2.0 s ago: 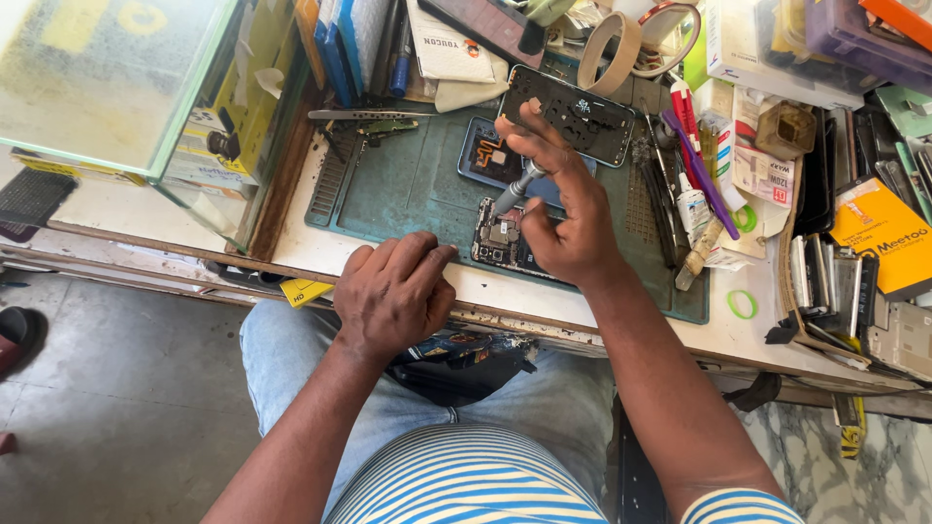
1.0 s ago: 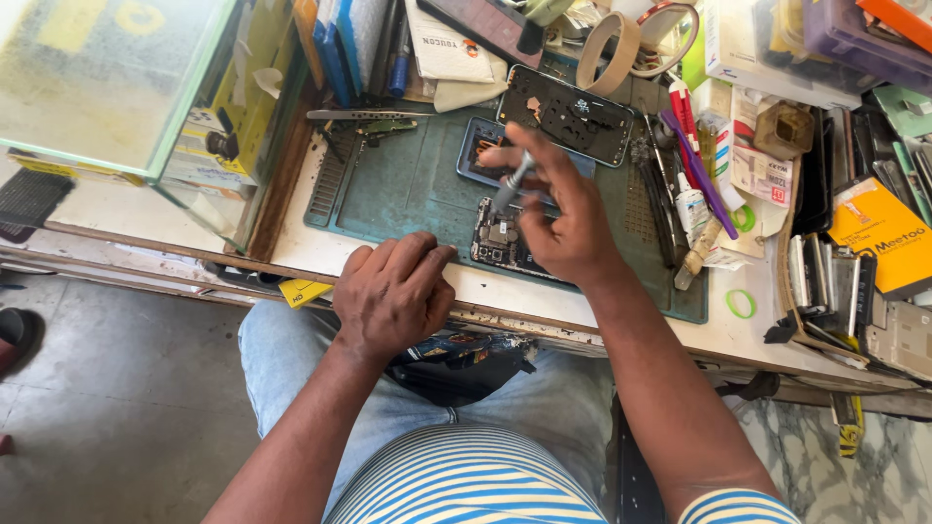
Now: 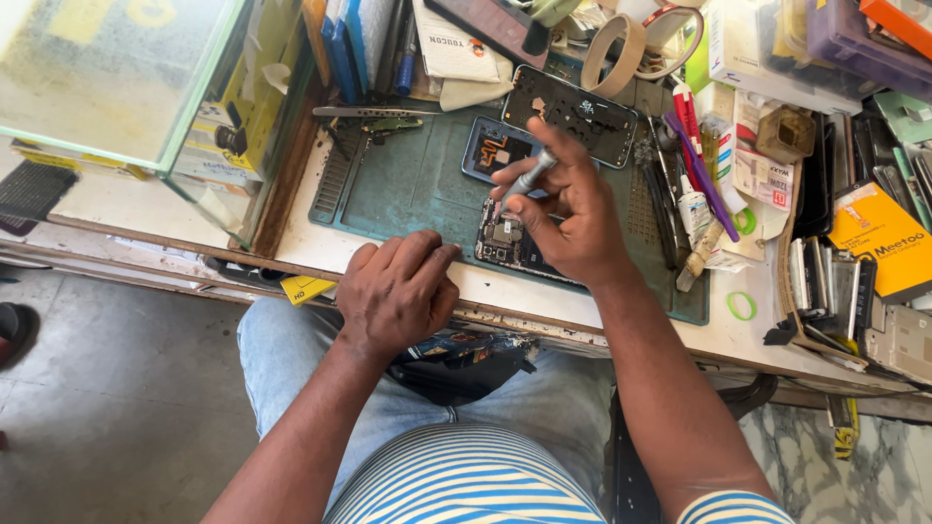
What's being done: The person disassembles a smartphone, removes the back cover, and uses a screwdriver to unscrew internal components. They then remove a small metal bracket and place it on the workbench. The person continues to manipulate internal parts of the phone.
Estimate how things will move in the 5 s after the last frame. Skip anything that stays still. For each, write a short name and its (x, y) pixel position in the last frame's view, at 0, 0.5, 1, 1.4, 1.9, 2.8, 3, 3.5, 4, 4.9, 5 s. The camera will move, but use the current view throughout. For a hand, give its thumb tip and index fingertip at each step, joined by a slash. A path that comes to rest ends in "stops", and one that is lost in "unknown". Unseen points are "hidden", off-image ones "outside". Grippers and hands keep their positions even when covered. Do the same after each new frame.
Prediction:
silver precision screwdriver: (524, 180) (561, 158) (611, 140) (602, 144) (508, 207) (512, 221) (512, 225) (501, 226) (502, 219) stops
right hand: (512, 199)/(538, 123) (540, 176)/(579, 109) (594, 137)/(611, 127) (572, 151)/(591, 134) (491, 230)/(510, 166) (485, 252)/(509, 194) (484, 257)/(507, 202) (492, 248)/(489, 192) (513, 215)/(495, 173) (502, 228)/(496, 175) (510, 219)/(494, 172)

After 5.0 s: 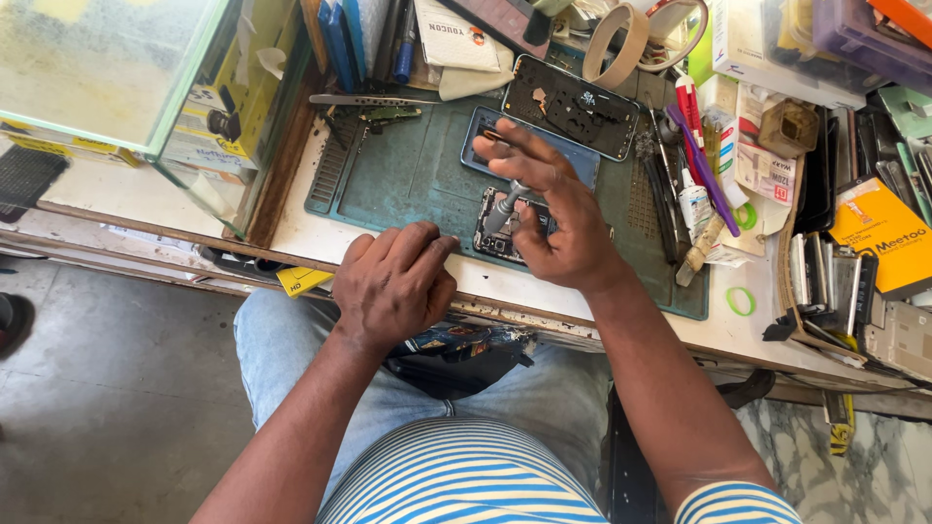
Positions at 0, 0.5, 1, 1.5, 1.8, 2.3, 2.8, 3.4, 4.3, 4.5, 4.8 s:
silver precision screwdriver: (502, 210) (502, 210) (505, 209) (507, 203) (520, 195) (601, 126) (609, 124) (611, 125) (613, 126) (607, 130) (580, 144)
left hand: (443, 266)/(449, 238) (442, 267)/(448, 238) (442, 265)/(450, 237) (443, 265)/(449, 235) (443, 266)/(452, 236) (445, 259)/(452, 235) (488, 252)/(490, 171) (490, 251)/(489, 183) (484, 265)/(487, 176) (480, 255)/(479, 182) (487, 259)/(463, 223)
right hand: (510, 211)/(495, 162) (515, 205)/(497, 165) (519, 208)/(498, 164) (494, 226)/(496, 160) (519, 211)/(531, 136) (576, 138)/(599, 114) (590, 125)/(608, 112) (594, 123)/(609, 114) (587, 130)/(607, 118) (585, 136)/(599, 122) (562, 156)/(570, 150)

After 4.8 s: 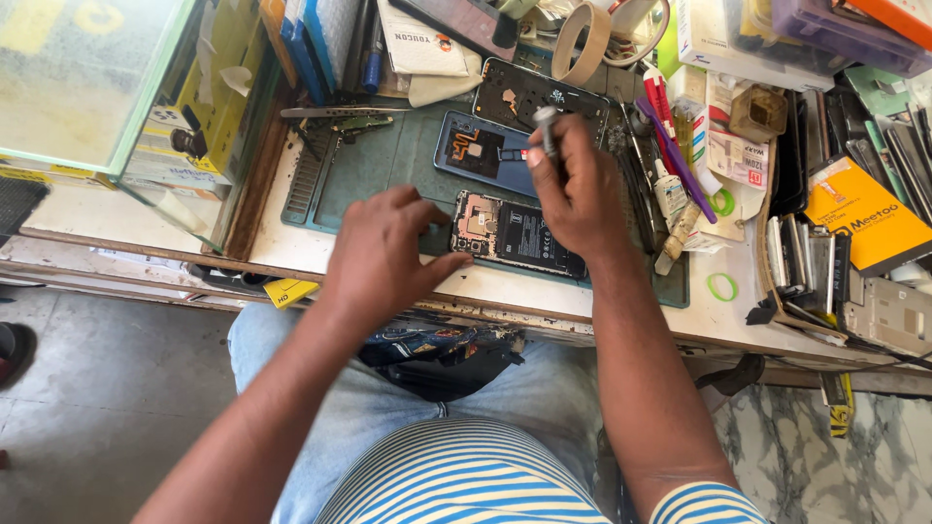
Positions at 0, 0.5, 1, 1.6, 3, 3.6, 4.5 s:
silver precision screwdriver: (549, 140) (508, 207) (508, 210) (509, 206) (513, 196) (540, 156) (583, 143)
left hand: (464, 259)/(438, 225) (458, 259)/(445, 240) stops
right hand: (532, 153)/(539, 146) (491, 228)/(475, 188) (493, 231)/(471, 189) (499, 223)/(473, 189) (509, 213)/(483, 181) (525, 159)/(521, 160) (560, 138)/(552, 155)

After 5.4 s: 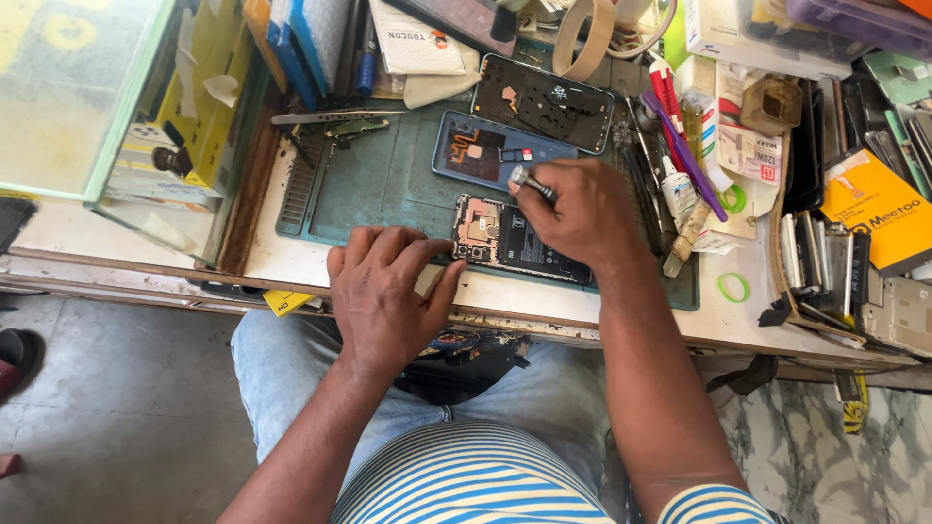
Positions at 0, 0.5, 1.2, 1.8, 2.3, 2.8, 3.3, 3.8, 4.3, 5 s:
silver precision screwdriver: (534, 185) (531, 189) (562, 180) (566, 182) (564, 182) (565, 182) (564, 182) (562, 183) (557, 183) (553, 180)
left hand: (458, 262)/(444, 245) (456, 261)/(443, 246) (456, 262)/(439, 244) (453, 261)/(439, 242) (444, 259)/(439, 244) (440, 255)/(439, 245) (437, 253)/(438, 244) (444, 254)/(441, 242) stops
right hand: (517, 187)/(534, 197) (511, 191)/(533, 202) (526, 193)/(535, 194) (533, 194)/(530, 195) (536, 194)/(529, 195) (535, 196)/(529, 194) (536, 196)/(529, 193) (538, 194)/(529, 193) stops

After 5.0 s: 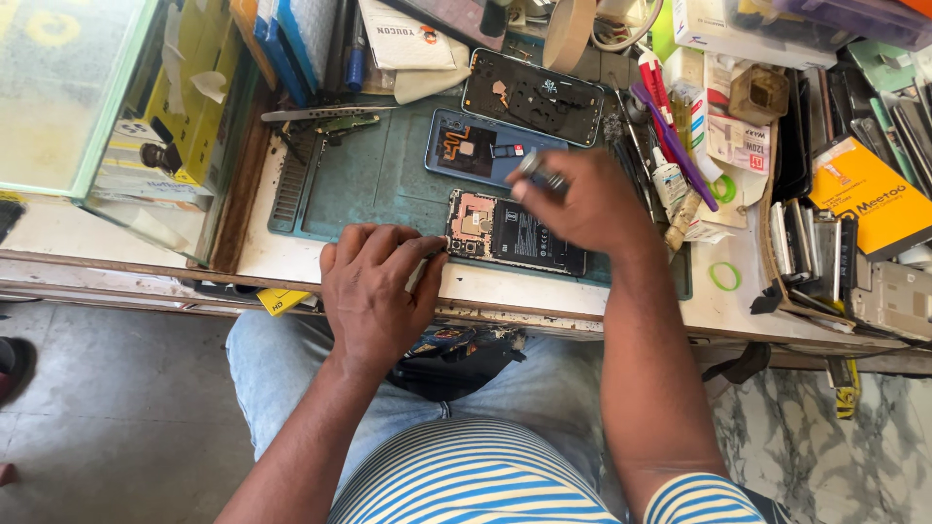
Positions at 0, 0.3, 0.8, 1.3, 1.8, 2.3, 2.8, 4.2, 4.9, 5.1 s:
silver precision screwdriver: (543, 173) (641, 116) (627, 173) (618, 178) stops
opened smartphone body with exposed battery: (517, 233) (515, 232) (515, 232) (515, 232) (515, 232) (515, 238) (513, 228) (413, 384) (426, 380) (432, 384)
thin dark-handled pry tool: hidden hidden hidden hidden hidden hidden (551, 188) (488, 381) (513, 392) (512, 395)
left hand: (438, 256)/(437, 241) (440, 255)/(437, 242) (441, 254)/(438, 242) (440, 256)/(437, 243) (462, 261)/(428, 198) (472, 266)/(452, 183) (475, 251)/(452, 149) (452, 389)/(410, 296) (461, 401)/(421, 304) (464, 407)/(428, 305)
right hand: (527, 182)/(525, 177) (623, 113)/(625, 123) (597, 173)/(634, 171) (648, 128)/(650, 119) (652, 121)/(663, 101) (558, 215)/(554, 182) (530, 234)/(561, 204) (481, 388)/(461, 350) (489, 392)/(479, 373) (488, 398)/(479, 382)

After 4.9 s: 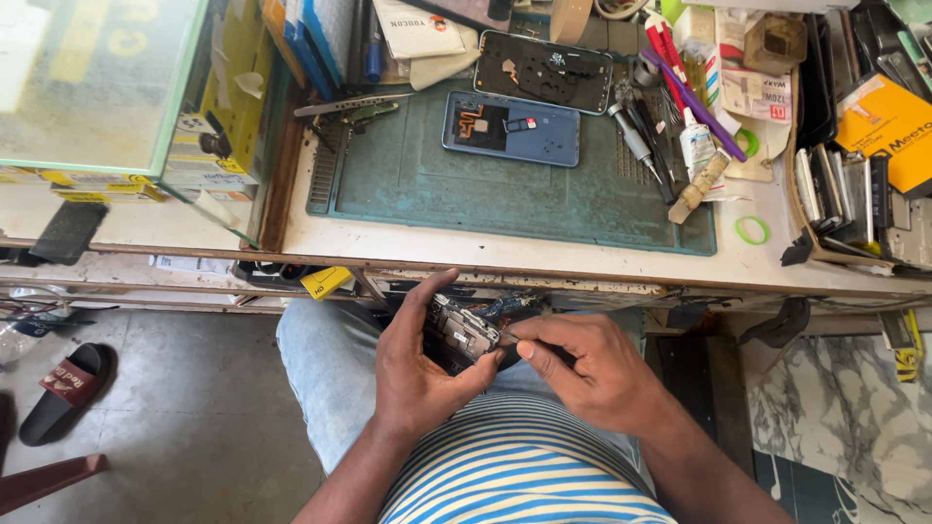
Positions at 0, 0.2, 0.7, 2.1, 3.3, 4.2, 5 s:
opened smartphone body with exposed battery: (460, 336) (467, 340) (472, 344) (470, 349) (478, 352) (487, 358) (473, 280)
thin dark-handled pry tool: (543, 346) (543, 352) (540, 352) (540, 346) (537, 350) (552, 364) hidden
left hand: (495, 357)/(451, 269) (498, 364)/(458, 271) (500, 364)/(461, 277) (490, 377)/(462, 288) (490, 375)/(456, 291) (498, 385)/(468, 305) (510, 251)/(451, 190)
right hand: (521, 347)/(510, 332) (520, 355)/(511, 343) (521, 353)/(516, 341) (523, 351)/(517, 354) (522, 358)/(517, 354) (535, 377)/(534, 369) (657, 101)/(676, 63)

